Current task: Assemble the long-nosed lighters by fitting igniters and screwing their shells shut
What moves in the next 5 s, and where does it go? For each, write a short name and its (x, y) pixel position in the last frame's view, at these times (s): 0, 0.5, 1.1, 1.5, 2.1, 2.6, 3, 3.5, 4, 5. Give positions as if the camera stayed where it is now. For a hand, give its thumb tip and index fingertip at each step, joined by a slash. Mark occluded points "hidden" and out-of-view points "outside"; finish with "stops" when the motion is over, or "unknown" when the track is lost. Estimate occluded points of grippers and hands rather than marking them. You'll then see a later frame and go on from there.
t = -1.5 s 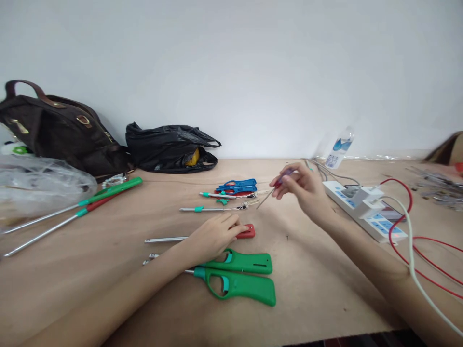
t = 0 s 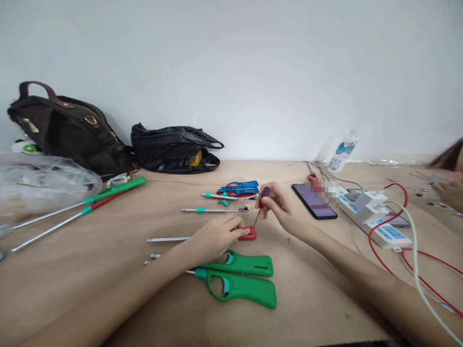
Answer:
right hand: (262, 196)/(261, 199) (254, 192)/(257, 193) (256, 204)/(255, 204) (255, 199)/(262, 200) (255, 206)/(257, 206) (253, 201)/(261, 203) (254, 203)/(264, 204) (256, 204)/(260, 203) (257, 207)/(258, 207) (256, 199)/(263, 202)

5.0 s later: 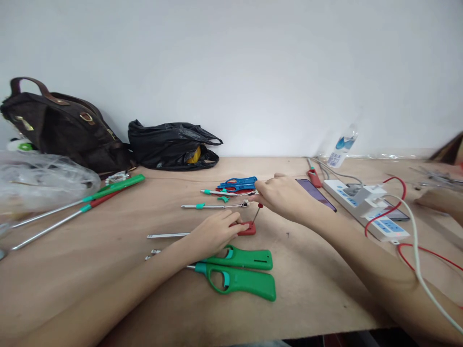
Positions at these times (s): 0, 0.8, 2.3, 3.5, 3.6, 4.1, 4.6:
right hand: (255, 194)/(262, 197) (252, 206)/(251, 210) (255, 203)/(258, 202) (253, 202)/(248, 207) (251, 200)/(250, 202) (249, 203)/(257, 200) (260, 197)/(261, 202)

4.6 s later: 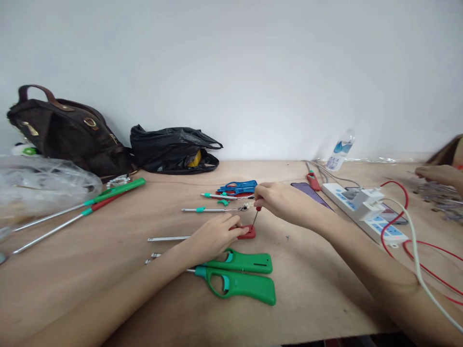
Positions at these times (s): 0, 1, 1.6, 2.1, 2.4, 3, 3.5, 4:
purple-handled screwdriver: (258, 208) (262, 196) (275, 194) (277, 209) stops
red long-nosed lighter: (224, 235) (222, 233) (220, 221) (219, 235) (224, 237) (221, 227) stops
green long-nosed lighter with slotted handle: (230, 260) (230, 260) (230, 260) (230, 260) (229, 256) (223, 242) stops
green long-nosed lighter with plain handle: (231, 283) (231, 283) (231, 283) (232, 284) (230, 273) (223, 255) (224, 259) (224, 260)
left hand: (236, 238)/(247, 234) (236, 236)/(245, 230) (231, 224)/(238, 226) (243, 282)/(248, 230) (258, 282)/(256, 236) (250, 261)/(251, 224) (250, 267)/(251, 227) (250, 267)/(252, 228)
right hand: (259, 200)/(260, 206) (264, 187)/(271, 193) (282, 195)/(278, 194) (279, 208)/(274, 200) (276, 206)/(273, 197) (266, 195)/(262, 195) (247, 190)/(243, 185) (246, 193)/(242, 189)

